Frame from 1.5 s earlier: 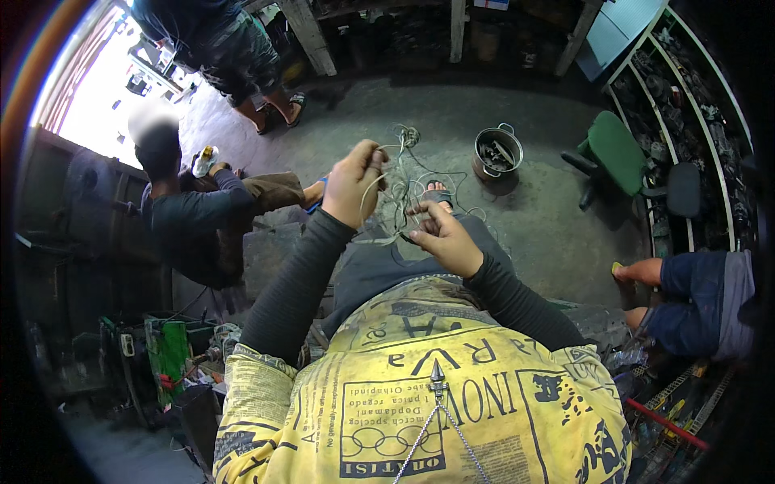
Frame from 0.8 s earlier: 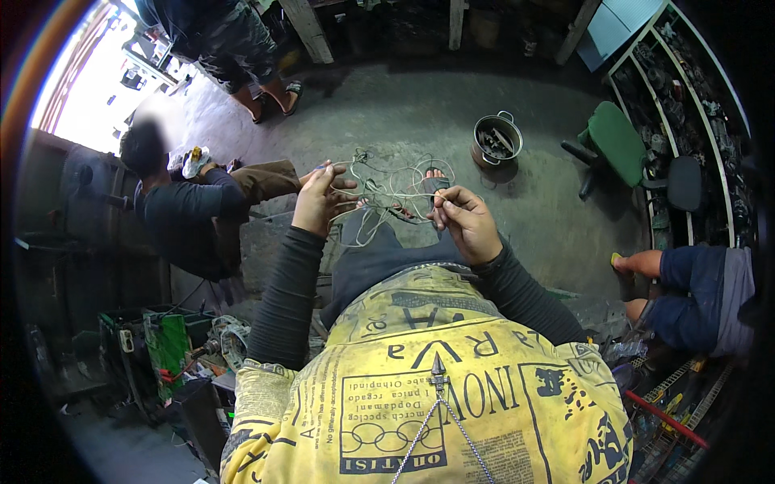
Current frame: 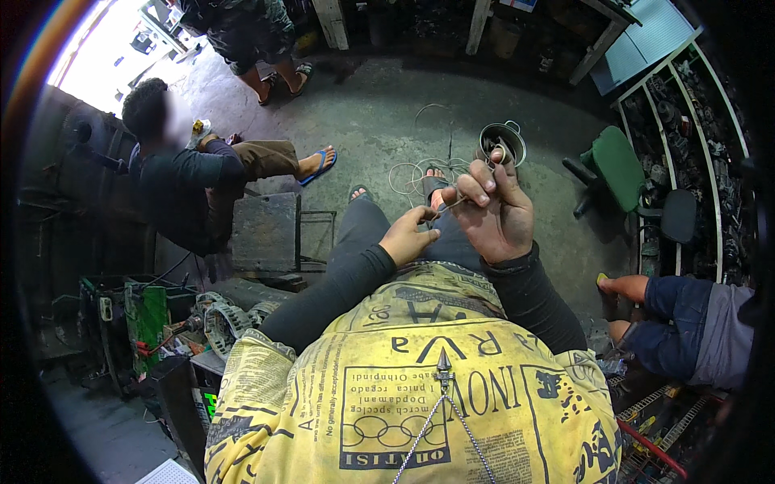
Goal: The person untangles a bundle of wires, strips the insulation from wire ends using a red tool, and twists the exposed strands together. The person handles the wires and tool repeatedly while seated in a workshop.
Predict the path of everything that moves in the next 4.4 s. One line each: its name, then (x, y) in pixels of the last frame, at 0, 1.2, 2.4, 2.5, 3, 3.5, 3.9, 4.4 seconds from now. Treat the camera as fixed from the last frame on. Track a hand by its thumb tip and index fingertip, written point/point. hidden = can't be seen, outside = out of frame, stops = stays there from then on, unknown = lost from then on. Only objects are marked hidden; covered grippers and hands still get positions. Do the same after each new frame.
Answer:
tangled thin pale wire: (438, 206) (430, 168) (425, 181) (430, 184) (453, 144) (335, 212) (301, 272) (505, 227)
left hand: (434, 233)/(436, 215) (390, 134)/(390, 107) (197, 150)/(195, 153) (185, 145)/(184, 147) (269, 71)/(275, 76) (71, 143)/(73, 140) unknown
right hand: (505, 166)/(499, 157) (502, 256)/(488, 247) (604, 232)/(597, 233) (607, 239)/(601, 238) (589, 229)/(580, 227) (566, 282)/(564, 285) (561, 285)/(556, 284) (578, 230)/(572, 238)

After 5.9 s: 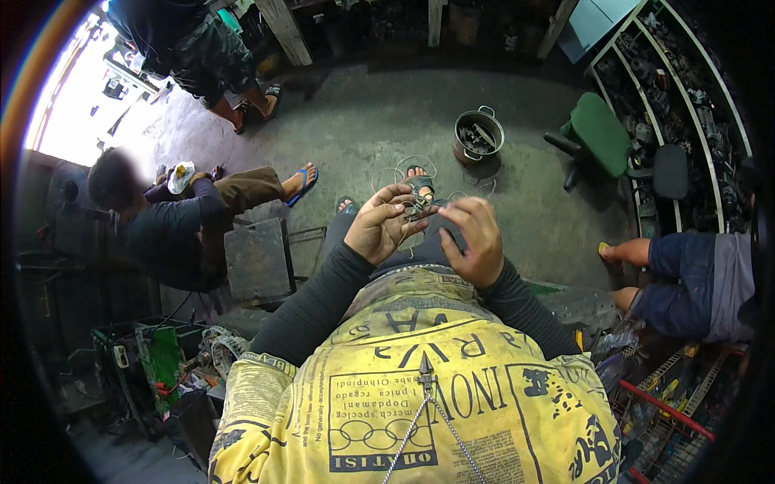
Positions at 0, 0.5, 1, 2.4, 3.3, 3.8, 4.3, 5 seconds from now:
tangled thin pale wire: (420, 209) (425, 225) (425, 223) (413, 228) (412, 232) (417, 236) (430, 236) (423, 241)
left hand: (400, 206)/(409, 188) (415, 223)/(420, 213) (417, 228)/(416, 220) (376, 203)/(379, 209) (390, 208)/(391, 213) (408, 220)/(406, 221) (420, 229)/(419, 227) (411, 223)/(416, 227)
right hand: (441, 237)/(441, 212) (436, 232)/(437, 215) (432, 231)/(435, 224) (460, 241)/(460, 240) (437, 257)/(437, 247) (433, 245)/(435, 231) (431, 241)/(434, 227) (436, 239)/(438, 229)

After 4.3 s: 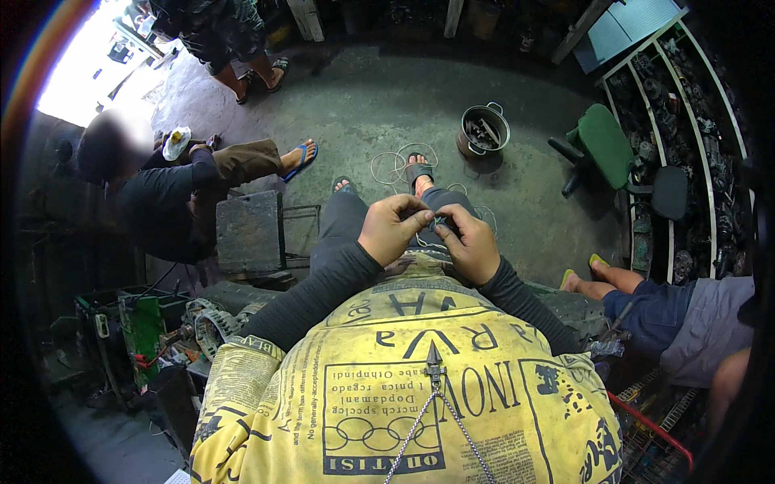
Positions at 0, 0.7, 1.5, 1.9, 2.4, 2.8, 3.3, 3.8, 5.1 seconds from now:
tangled thin pale wire: (436, 223) (429, 226) (422, 228) (420, 222) (419, 222) (420, 226) (418, 224) (433, 217) (445, 213)
left hand: (427, 214)/(425, 212) (419, 207)/(423, 212) (414, 195)/(417, 203) (412, 198)/(410, 199) (411, 202)/(403, 197) (410, 209)/(400, 204) (396, 201)/(387, 198) (409, 191)/(401, 185) (414, 182)/(405, 174)
right hand: (438, 228)/(442, 214) (442, 226)/(446, 216) (427, 238)/(431, 224) (436, 228)/(438, 218) (433, 226)/(432, 219) (438, 233)/(449, 236) (480, 241)/(474, 245) (537, 219)/(533, 210) (588, 217)/(581, 202)

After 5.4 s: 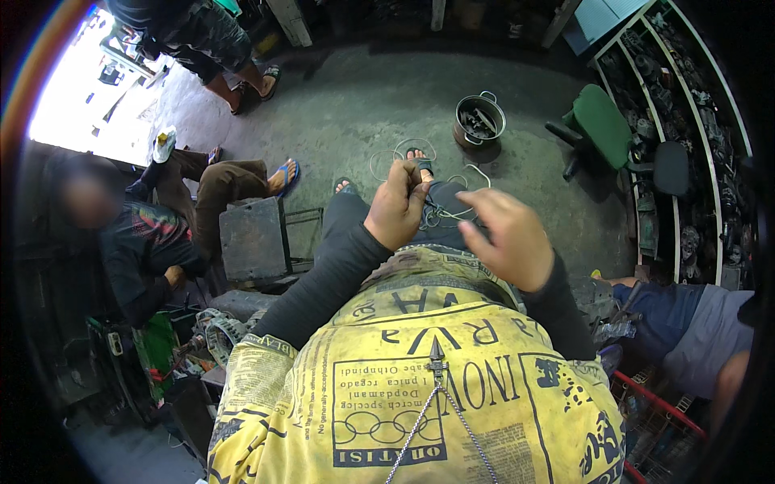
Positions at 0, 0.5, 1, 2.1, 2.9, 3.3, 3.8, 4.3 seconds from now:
tangled thin pale wire: (442, 206) (432, 216) (410, 203) (415, 210) (405, 217) (408, 212) (434, 195) (437, 201)
red-handled pliers: hidden hidden (377, 173) (401, 225) (405, 223) (400, 211) (418, 222) (415, 222)
left hand: (423, 187)/(415, 179) (420, 199)/(413, 192) (364, 177)/(353, 175) (394, 217)/(384, 212) (397, 238)/(403, 227) (397, 235)/(403, 218) (411, 213)/(402, 180) (413, 218)/(403, 184)
right hand: (481, 222)/(473, 204) (441, 215)/(437, 218) (484, 214)/(483, 221) (411, 240)/(409, 227) (405, 247)/(403, 230) (418, 234)/(412, 219) (458, 231)/(450, 207) (447, 225)/(449, 208)

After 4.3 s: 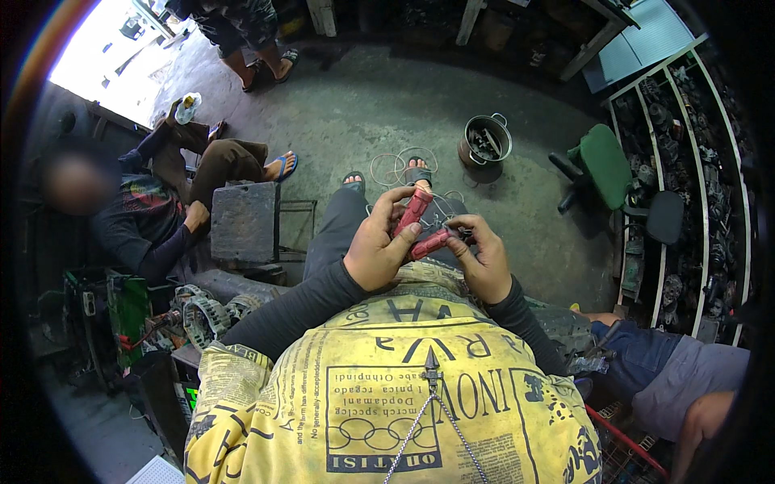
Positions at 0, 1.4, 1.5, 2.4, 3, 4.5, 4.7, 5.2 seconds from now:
tangled thin pale wire: (443, 215) (425, 216) (427, 214) (438, 222) (413, 193) (412, 189) (408, 201) (423, 217)
red-handled pliers: (418, 232) (428, 252) (429, 252) (422, 237) (418, 221) (417, 223) (415, 231) (418, 260)
left hand: (417, 229)/(413, 193) (422, 260)/(431, 230) (419, 259)/(429, 231) (422, 235)/(425, 207) (416, 198)/(400, 176) (408, 181)/(410, 183) (408, 203)/(412, 205) (413, 253)/(413, 238)
right hand: (448, 241)/(453, 224) (465, 242)/(463, 246) (466, 244)/(464, 247) (458, 239)/(468, 232) (430, 249)/(438, 239) (444, 253)/(433, 242) (453, 261)/(441, 247) (434, 251)/(435, 252)

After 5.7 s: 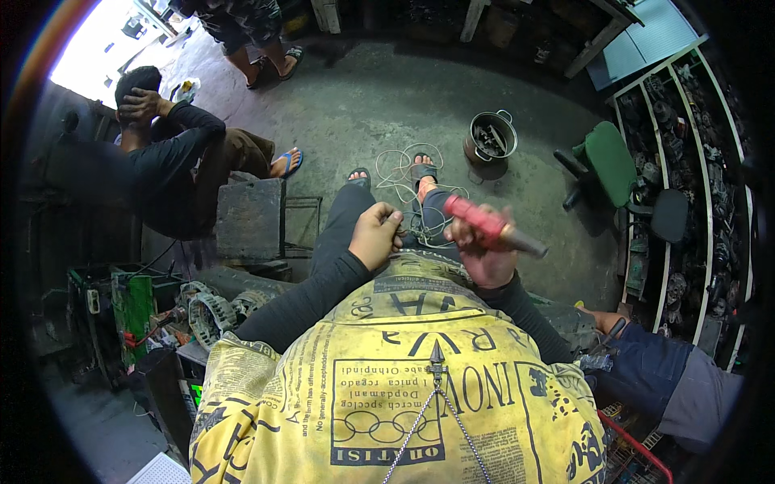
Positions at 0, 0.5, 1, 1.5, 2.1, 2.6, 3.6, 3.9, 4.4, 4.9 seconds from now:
tangled thin pale wire: (418, 215) (439, 214) (483, 216) (493, 227) (453, 231) (459, 228) (462, 234) (460, 215) (461, 189) (436, 207)
red-handled pliers: (494, 227) (541, 198) (568, 195) (555, 185) (495, 204) (529, 208) (481, 157) (480, 158) (466, 181) (459, 169)
left hand: (400, 212)/(401, 219) (416, 215)/(427, 206) (480, 230)/(492, 183) (490, 225)/(492, 199) (439, 234)/(456, 215) (438, 233)/(443, 209) (447, 221)/(460, 210) (445, 204)/(455, 202) (453, 181)/(445, 175) (446, 128)/(438, 131)
right hand: (512, 209)/(478, 231) (563, 212)/(523, 213) (576, 248)/(531, 205) (565, 213)/(535, 186) (494, 220)/(484, 192) (528, 214)/(514, 194) (483, 184)/(470, 160) (477, 176)/(467, 158) (478, 189)/(457, 174) (442, 197)/(460, 172)

